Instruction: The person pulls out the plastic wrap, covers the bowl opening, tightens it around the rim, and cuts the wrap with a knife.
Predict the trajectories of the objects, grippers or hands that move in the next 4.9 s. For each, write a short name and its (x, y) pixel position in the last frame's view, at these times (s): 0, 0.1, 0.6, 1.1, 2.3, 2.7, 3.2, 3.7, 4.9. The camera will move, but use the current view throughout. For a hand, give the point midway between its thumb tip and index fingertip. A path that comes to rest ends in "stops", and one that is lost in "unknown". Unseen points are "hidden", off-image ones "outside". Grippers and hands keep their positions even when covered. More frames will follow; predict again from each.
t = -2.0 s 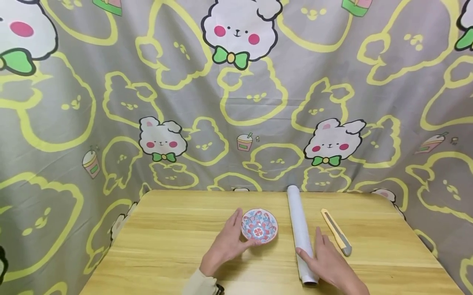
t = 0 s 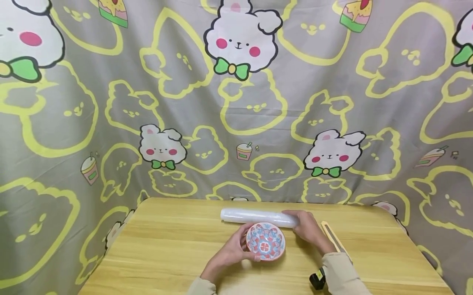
left hand: (257, 242) (258, 242) (246, 219) (254, 220) (254, 218) (254, 219) (253, 221) (255, 220) (242, 214)
right hand: (292, 223) (291, 222) (284, 221) (282, 222) (286, 219) (296, 224) (297, 217) (295, 212) (296, 210)

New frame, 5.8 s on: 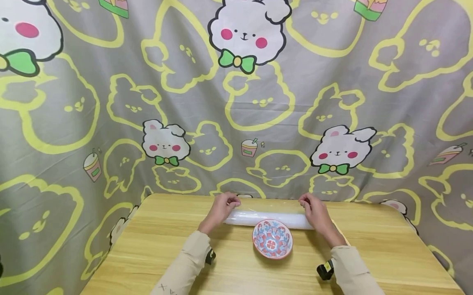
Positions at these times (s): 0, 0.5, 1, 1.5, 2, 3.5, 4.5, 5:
left hand: (240, 205) (239, 197) (239, 187) (238, 180) (238, 173) (238, 199) (238, 266) (238, 278)
right hand: (303, 202) (303, 195) (305, 185) (307, 180) (309, 172) (324, 200) (325, 270) (321, 283)

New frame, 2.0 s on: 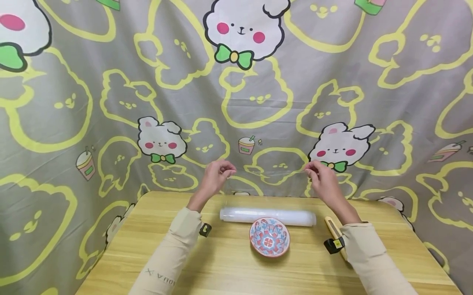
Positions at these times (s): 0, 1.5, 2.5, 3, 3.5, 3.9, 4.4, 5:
left hand: (235, 172) (235, 198) (235, 266) (235, 277) (237, 273) (237, 262) (244, 253) (250, 243)
right hand: (307, 170) (322, 198) (322, 269) (318, 282) (314, 280) (308, 270) (296, 252) (293, 240)

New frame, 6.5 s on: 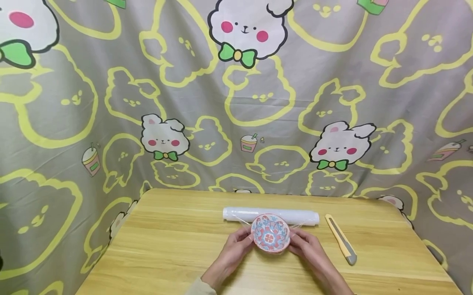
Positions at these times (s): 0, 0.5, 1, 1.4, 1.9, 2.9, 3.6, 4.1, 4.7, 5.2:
small patterned bowl: (271, 233) (270, 233) (269, 232) (265, 228) (258, 226) (256, 222) (255, 223) stops
roll of plastic wrap: (271, 215) (269, 214) (270, 213) (272, 213) (283, 231) (279, 236) (281, 236) (284, 235) (286, 233) (289, 235)
left hand: (256, 234) (254, 239) (257, 244) (253, 238) (248, 233) (250, 227) (249, 229) stops
right hand: (291, 234) (298, 209) (284, 212) (289, 219) (287, 230) (281, 229) (284, 228) (282, 224) (289, 219) (292, 221)

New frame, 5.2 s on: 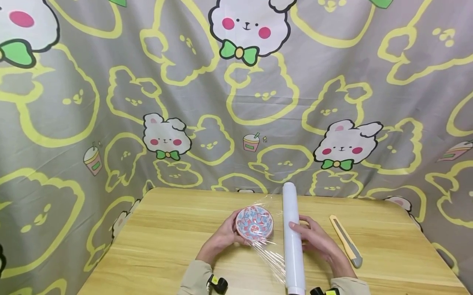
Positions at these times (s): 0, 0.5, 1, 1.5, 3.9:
yellow utility knife: (345, 240) (345, 240) (345, 240) (345, 240) (343, 230)
right hand: (295, 222) (296, 225) (296, 226) (295, 228) (344, 228)

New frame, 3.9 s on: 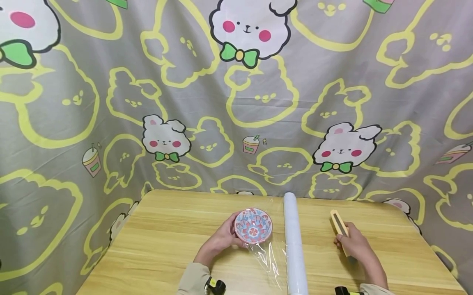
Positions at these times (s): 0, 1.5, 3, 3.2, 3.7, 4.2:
yellow utility knife: (342, 232) (331, 229) (308, 210) (296, 208) stops
left hand: (245, 231) (245, 231) (252, 202) (270, 198) (279, 196) (279, 200)
right hand: (343, 230) (331, 228) (309, 202) (296, 200) stops

